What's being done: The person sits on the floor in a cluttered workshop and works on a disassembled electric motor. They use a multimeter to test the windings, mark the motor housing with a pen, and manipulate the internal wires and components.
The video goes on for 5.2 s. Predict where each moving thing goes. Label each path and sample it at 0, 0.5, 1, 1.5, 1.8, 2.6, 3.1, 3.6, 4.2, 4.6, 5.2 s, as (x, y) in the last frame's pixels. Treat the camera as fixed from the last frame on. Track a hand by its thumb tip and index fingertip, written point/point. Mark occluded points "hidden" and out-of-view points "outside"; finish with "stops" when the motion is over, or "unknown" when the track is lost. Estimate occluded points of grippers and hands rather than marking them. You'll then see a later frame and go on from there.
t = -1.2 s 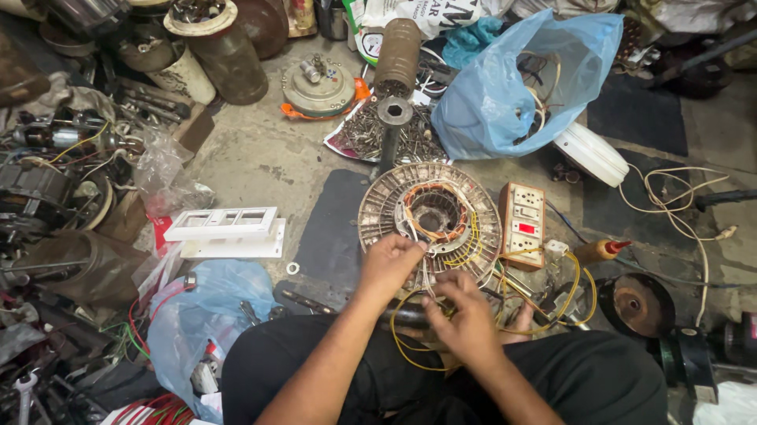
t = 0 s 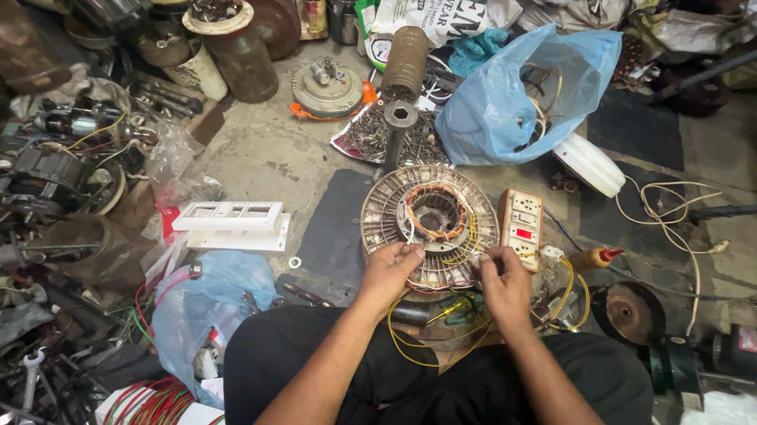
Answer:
red and white motor lead wires: (447, 249) (426, 309) (458, 327) (514, 356) (452, 364) (430, 317) stops
left hand: (422, 252)/(424, 251) (410, 253)/(421, 250) (409, 252)/(416, 250) (415, 256)/(416, 249) (413, 249)/(405, 241) (395, 221)/(392, 219) (396, 209)/(393, 206) (390, 200)/(390, 189) (399, 202)/(401, 190) (394, 199)/(394, 194) (390, 201)/(389, 197)
right hand: (483, 257)/(485, 255) (440, 320)/(443, 305) (523, 362)/(521, 346) (647, 415)/(658, 409) (677, 396)/(688, 391) (448, 184)/(450, 178) (462, 185)/(455, 176) (489, 224)/(486, 208) (477, 251)/(475, 239) (484, 252)/(483, 241) (410, 209)/(410, 193)

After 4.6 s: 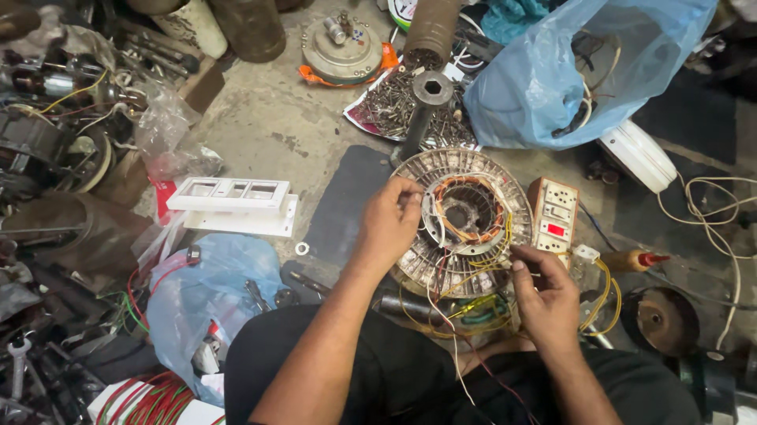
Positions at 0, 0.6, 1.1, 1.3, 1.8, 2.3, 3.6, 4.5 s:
dark sandpaper piece: hidden hidden hidden hidden hidden hidden (110, 387) (337, 301)
left hand: (418, 197)/(418, 191) (417, 204)/(416, 199) (444, 200)/(442, 185) (444, 196)/(443, 188) (446, 205)/(445, 197) (445, 192)/(442, 187) (107, 408)/(94, 402) (322, 305)/(313, 287)
right hand: (517, 264)/(516, 250) (438, 213)/(440, 194) (465, 174)/(461, 180) (499, 168)/(494, 170) (474, 191)/(473, 193) (567, 279)/(558, 277) (470, 333)/(466, 316) (383, 306)/(378, 283)

